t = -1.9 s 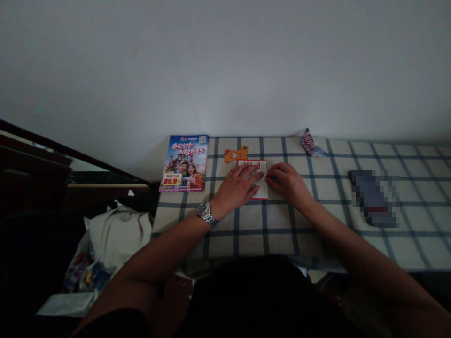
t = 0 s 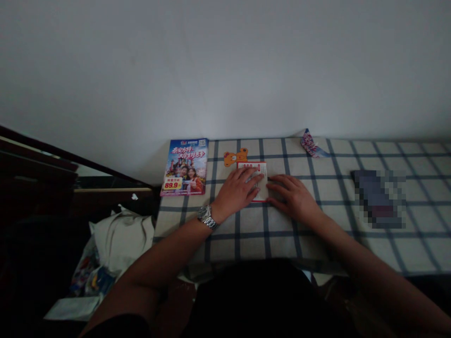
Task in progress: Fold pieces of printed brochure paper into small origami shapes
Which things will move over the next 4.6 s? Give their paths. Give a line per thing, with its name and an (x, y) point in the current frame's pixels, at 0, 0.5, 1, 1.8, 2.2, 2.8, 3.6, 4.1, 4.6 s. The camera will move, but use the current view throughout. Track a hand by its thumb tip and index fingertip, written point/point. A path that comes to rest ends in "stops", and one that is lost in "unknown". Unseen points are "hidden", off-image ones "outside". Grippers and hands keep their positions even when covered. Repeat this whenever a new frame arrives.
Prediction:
left hand: (259, 189)/(264, 177) (258, 191)/(263, 177) (260, 206)/(262, 195) (261, 201)/(262, 196) (255, 191)/(256, 188) (249, 180)/(252, 175) (246, 175)/(247, 166) (247, 176)/(247, 167) (245, 177)/(248, 172)
right hand: (270, 199)/(266, 188) (268, 203)/(266, 188) (269, 202)/(267, 188) (272, 198)/(268, 195) (274, 187)/(273, 186) (271, 180)/(271, 180) (266, 175)/(265, 174) (265, 177)/(262, 166) (265, 177)/(264, 172)

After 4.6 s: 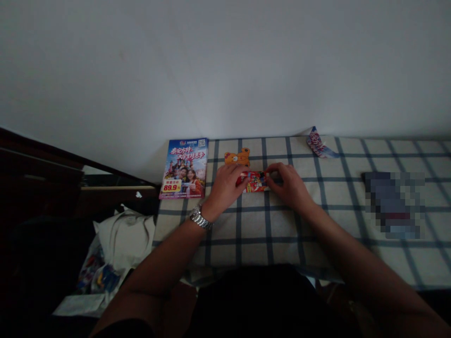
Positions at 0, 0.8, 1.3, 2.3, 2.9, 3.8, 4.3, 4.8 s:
red and white printed brochure paper: (255, 181) (259, 184) (258, 195) (263, 200) (263, 200) (264, 199) (261, 196) (260, 193)
left hand: (247, 179)/(250, 173) (253, 182)/(254, 176) (258, 185)/(256, 183) (260, 184)/(257, 183) (261, 184)/(258, 180) (260, 184)/(257, 183) (256, 180)/(254, 180) (255, 178)/(251, 178)
right hand: (268, 178)/(267, 173) (271, 172)/(271, 172) (265, 182)/(265, 179) (267, 182)/(267, 183) (267, 181)/(267, 182) (267, 182)/(267, 182) (268, 180)/(266, 177) (271, 178)/(267, 179)

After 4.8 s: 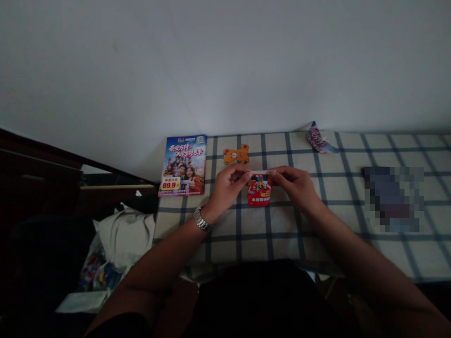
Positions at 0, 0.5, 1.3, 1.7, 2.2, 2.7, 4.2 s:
left hand: (254, 174)/(250, 175) (254, 174)/(250, 175) (253, 175)/(249, 176) (253, 175)/(249, 177) (250, 173)/(245, 174) (251, 174)/(246, 177) (260, 183)/(257, 184)
right hand: (270, 174)/(267, 175) (271, 174)/(267, 174) (272, 172)/(269, 176) (272, 171)/(268, 174) (268, 175)/(264, 178) (268, 177)/(267, 182) (263, 185)/(262, 191)

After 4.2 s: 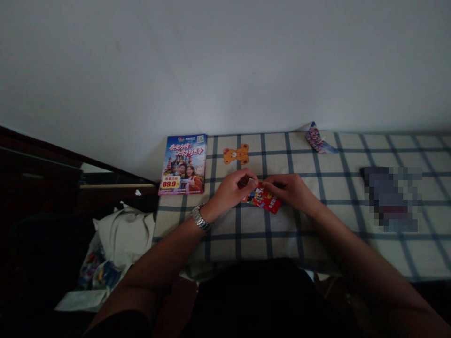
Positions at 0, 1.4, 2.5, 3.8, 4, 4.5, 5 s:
red and white printed brochure paper: (262, 196) (259, 193) (257, 192) (258, 187) (258, 188) (259, 187) (256, 190)
left hand: (259, 182)/(257, 184) (256, 182)/(255, 184) (257, 181)/(254, 183) (253, 179)/(252, 170) (254, 179)/(251, 170) (253, 176)/(251, 168) (252, 173)/(246, 177)
right hand: (263, 185)/(261, 190) (264, 185)/(262, 189) (268, 182)/(265, 186) (267, 181)/(267, 179) (267, 180)/(268, 181) stops

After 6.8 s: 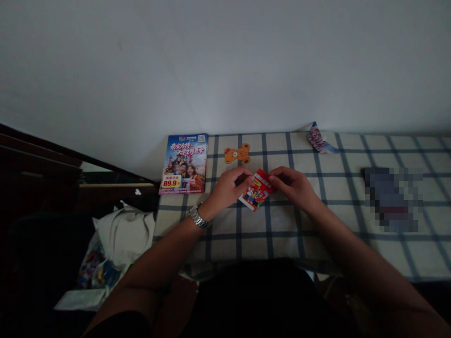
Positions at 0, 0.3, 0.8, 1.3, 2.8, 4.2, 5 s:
red and white printed brochure paper: (256, 190) (257, 196) (257, 194) (257, 197) (258, 186) (262, 177) (259, 173)
left hand: (255, 178)/(253, 183) (259, 184)/(256, 189) (261, 185)/(260, 186) (260, 186)/(259, 189) (255, 178)/(255, 179) (256, 193)/(262, 187) (251, 183)/(259, 174)
right hand: (267, 179)/(267, 180) (264, 184)/(262, 182) (266, 181)/(265, 184) (262, 185)/(263, 186) (268, 178)/(265, 176) (276, 169)/(272, 164) (268, 181)/(261, 170)

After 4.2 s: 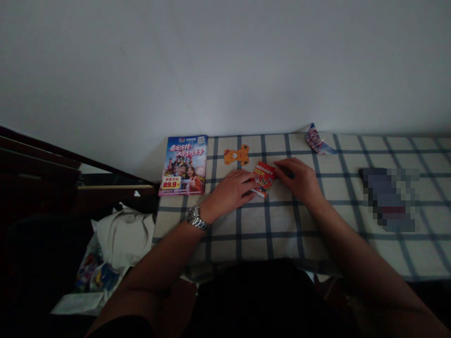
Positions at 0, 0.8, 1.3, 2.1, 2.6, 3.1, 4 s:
left hand: (255, 194)/(261, 188) (251, 184)/(259, 176) (251, 183)/(255, 170) (251, 184)/(254, 172) (256, 190)/(261, 182) (258, 188)/(260, 185) (253, 183)/(260, 178)
right hand: (276, 170)/(272, 165) (267, 182)/(261, 171) (267, 184)/(261, 171) (266, 187)/(262, 171) (267, 185)/(262, 169) (271, 179)/(266, 168) (269, 183)/(272, 178)

